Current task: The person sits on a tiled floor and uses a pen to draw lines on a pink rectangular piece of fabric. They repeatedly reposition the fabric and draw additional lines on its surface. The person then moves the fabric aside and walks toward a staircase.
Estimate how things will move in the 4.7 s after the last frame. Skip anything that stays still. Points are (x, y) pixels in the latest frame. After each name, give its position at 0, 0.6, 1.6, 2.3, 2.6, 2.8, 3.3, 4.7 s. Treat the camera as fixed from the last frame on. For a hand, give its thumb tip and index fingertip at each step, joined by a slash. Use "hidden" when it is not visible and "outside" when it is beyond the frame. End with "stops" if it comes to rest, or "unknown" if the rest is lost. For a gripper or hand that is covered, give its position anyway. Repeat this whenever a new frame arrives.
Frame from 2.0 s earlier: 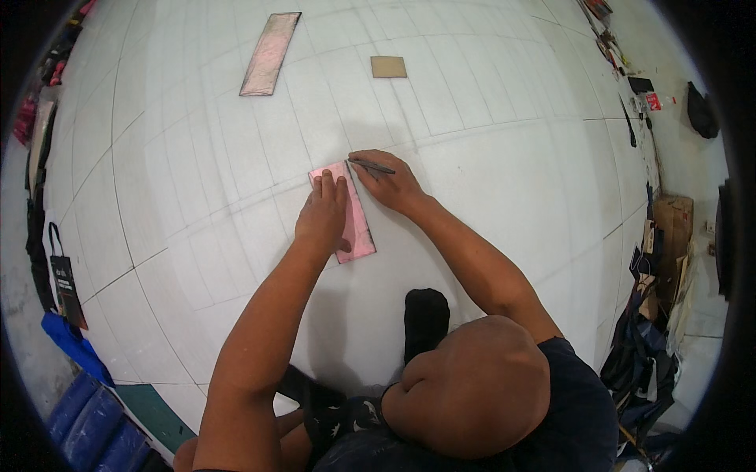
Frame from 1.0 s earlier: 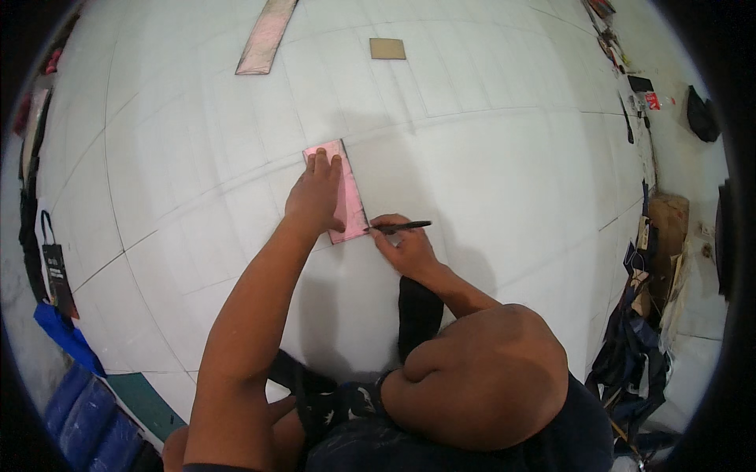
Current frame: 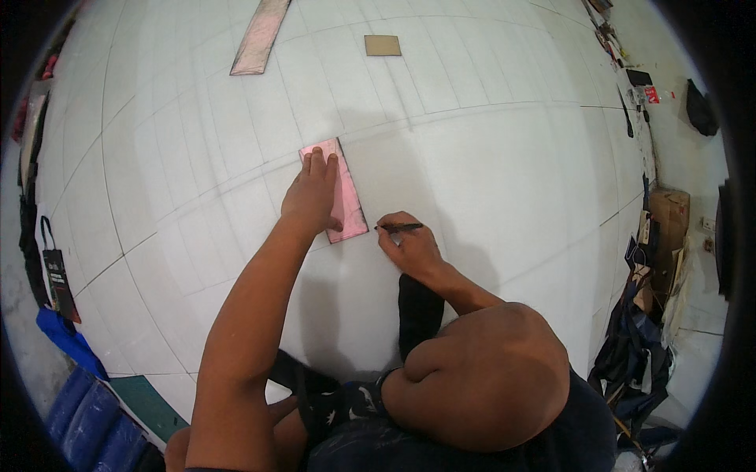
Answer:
pink rectangular template: (341, 190) (338, 194) (335, 191) (367, 179) (366, 179) (366, 178) (366, 178) (372, 181)
black pen: (399, 227) (358, 145) (396, 237) (401, 229) (401, 230) (401, 228) (402, 228) (403, 134)
left hand: (335, 229)/(330, 156) (333, 231)/(327, 158) (344, 232)/(318, 173) (359, 210)/(348, 158) (357, 210)/(347, 158) (357, 210)/(346, 157) (361, 211)/(347, 156) (364, 220)/(361, 147)
right hand: (380, 231)/(381, 223) (347, 147)/(345, 136) (386, 236)/(383, 220) (392, 225)/(390, 209) (391, 224)/(389, 208) (393, 223)/(390, 207) (394, 223)/(391, 206) (388, 134)/(385, 125)

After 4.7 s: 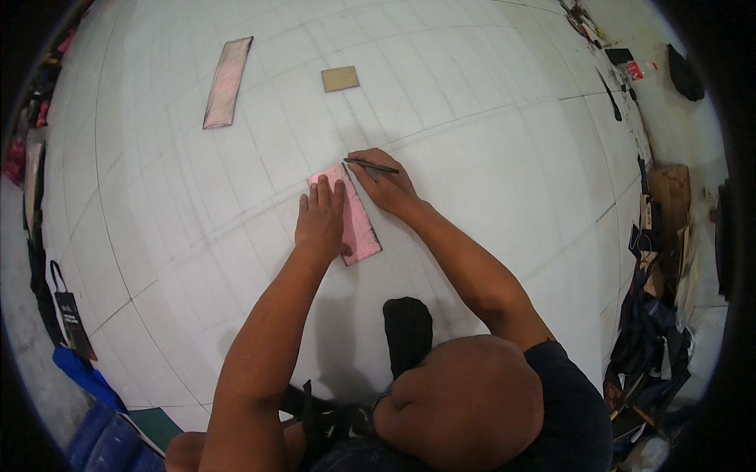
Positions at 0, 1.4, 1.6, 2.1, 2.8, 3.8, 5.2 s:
pink rectangular template: (350, 215) (350, 215) (349, 215) (350, 214) (349, 214) (350, 214) (374, 198)
black pen: (372, 165) (375, 173) (363, 170) (402, 270) (374, 263) (403, 251) (413, 244)
left hand: (346, 254)/(335, 184) (344, 253)/(337, 180) (344, 253)/(337, 180) (343, 253)/(337, 181) (345, 251)/(338, 179) (346, 252)/(337, 180) (367, 224)/(352, 177)
right hand: (357, 168)/(354, 159) (361, 177)/(358, 168) (353, 175)/(351, 163) (393, 261)/(388, 255) (360, 269)/(358, 262) (381, 257)/(382, 253) (403, 236)/(402, 219)

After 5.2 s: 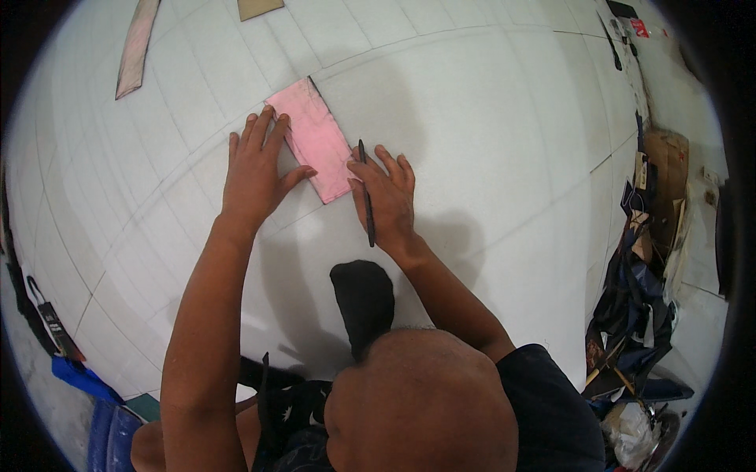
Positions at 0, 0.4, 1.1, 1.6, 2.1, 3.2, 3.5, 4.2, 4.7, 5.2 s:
black pen: (367, 194) (366, 194) (368, 196) (375, 187) (356, 79) (405, 201) (390, 135) (366, 143) (394, 209) (368, 212)
left hand: (308, 172)/(285, 116) (307, 172)/(285, 115) (309, 180)/(287, 113) (319, 181)/(302, 107) unknown
right hand: (354, 184)/(351, 163) (354, 183)/(352, 163) (348, 186)/(349, 169) (356, 177)/(358, 154) (329, 80)/(329, 76) (383, 196)/(383, 186) (360, 132)/(360, 120) (345, 133)/(344, 122) (365, 205)/(365, 194) (342, 212)/(344, 203)

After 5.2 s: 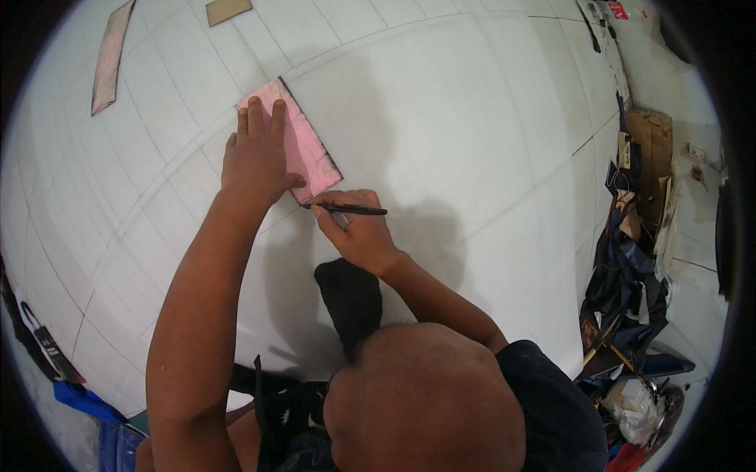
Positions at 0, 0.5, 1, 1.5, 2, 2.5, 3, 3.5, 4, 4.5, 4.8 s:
pink rectangular template: (295, 140) (295, 140) (291, 137) (287, 134) (311, 92) (352, 104) (352, 104) (348, 103) (338, 115) (334, 111) (333, 111)
black pen: (346, 209) (391, 188) (384, 191) (312, 190) (346, 141) (434, 172) (440, 158) (376, 150) (367, 166) (367, 159) (366, 160)
right hand: (320, 211)/(321, 202) (358, 182)/(361, 177) (353, 188)/(354, 181) (295, 197)/(293, 168) (330, 139)/(330, 115) (415, 166)/(422, 146) (413, 147)/(427, 145) (348, 153)/(360, 135) (348, 168)/(351, 148) (348, 159)/(349, 138) (349, 158)/(349, 138)

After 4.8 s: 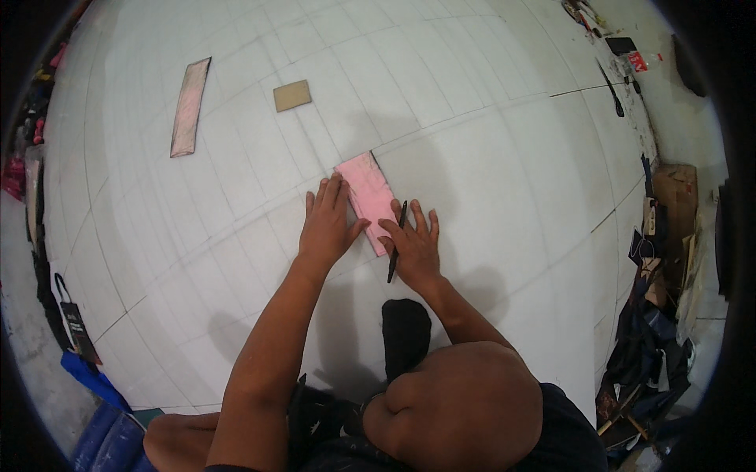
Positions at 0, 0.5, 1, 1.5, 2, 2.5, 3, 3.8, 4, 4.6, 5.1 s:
black pen: (397, 242) (401, 243) (413, 247) (429, 221) (393, 158) (397, 207) (432, 264) (430, 229) (412, 260) (433, 245) (384, 285)
left hand: (364, 223)/(343, 183) (366, 225)/(340, 181) (371, 238)/(342, 179) (368, 237)/(356, 176) (368, 237)/(363, 172) stops
right hand: (383, 239)/(384, 222) (387, 240)/(389, 221) (394, 244)/(398, 227) (408, 215)/(414, 194) (380, 160)/(377, 152) (391, 201)/(385, 189) (420, 255)/(419, 247) (400, 232)/(400, 226) (392, 262)/(392, 254) (410, 248)/(411, 243) (386, 271)/(387, 259)

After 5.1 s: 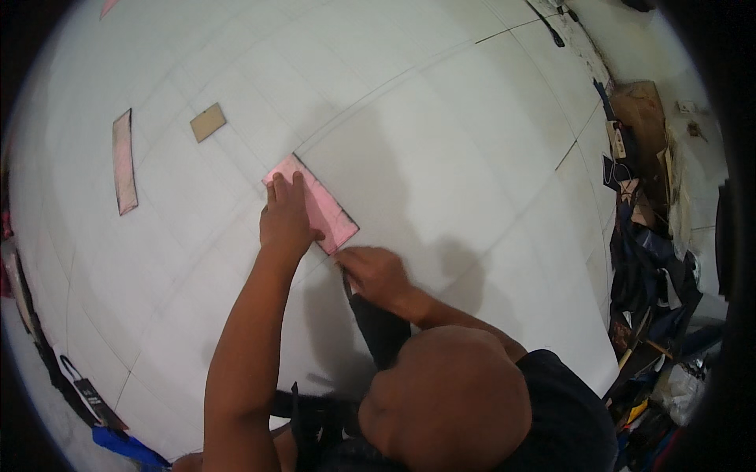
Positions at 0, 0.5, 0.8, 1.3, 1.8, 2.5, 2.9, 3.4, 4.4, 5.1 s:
pink rectangular template: (315, 204) (316, 205) (315, 205) (314, 204) (338, 190) (342, 176) (342, 176) (343, 176) (351, 176) (354, 183)
black pen: (346, 280) (325, 158) (320, 171) (380, 243) (381, 244) (388, 223) (387, 223) (388, 221) (405, 194) (349, 139)
left hand: (317, 236)/(294, 172) (317, 238)/(295, 172) (317, 239)/(294, 171) (317, 239)/(295, 175) (346, 226)/(312, 184) (352, 212)/(321, 168) (350, 211)/(314, 161) (350, 210)/(313, 161) (358, 210)/(330, 157) (360, 210)/(330, 149)
right hand: (345, 266)/(342, 254) (313, 164)/(310, 155) (311, 171)/(307, 162) (369, 235)/(362, 227) (366, 240)/(364, 223) (373, 218)/(373, 201) (372, 219)/(373, 201) (373, 216)/(374, 199) (390, 188)/(388, 163) (339, 136)/(334, 126)

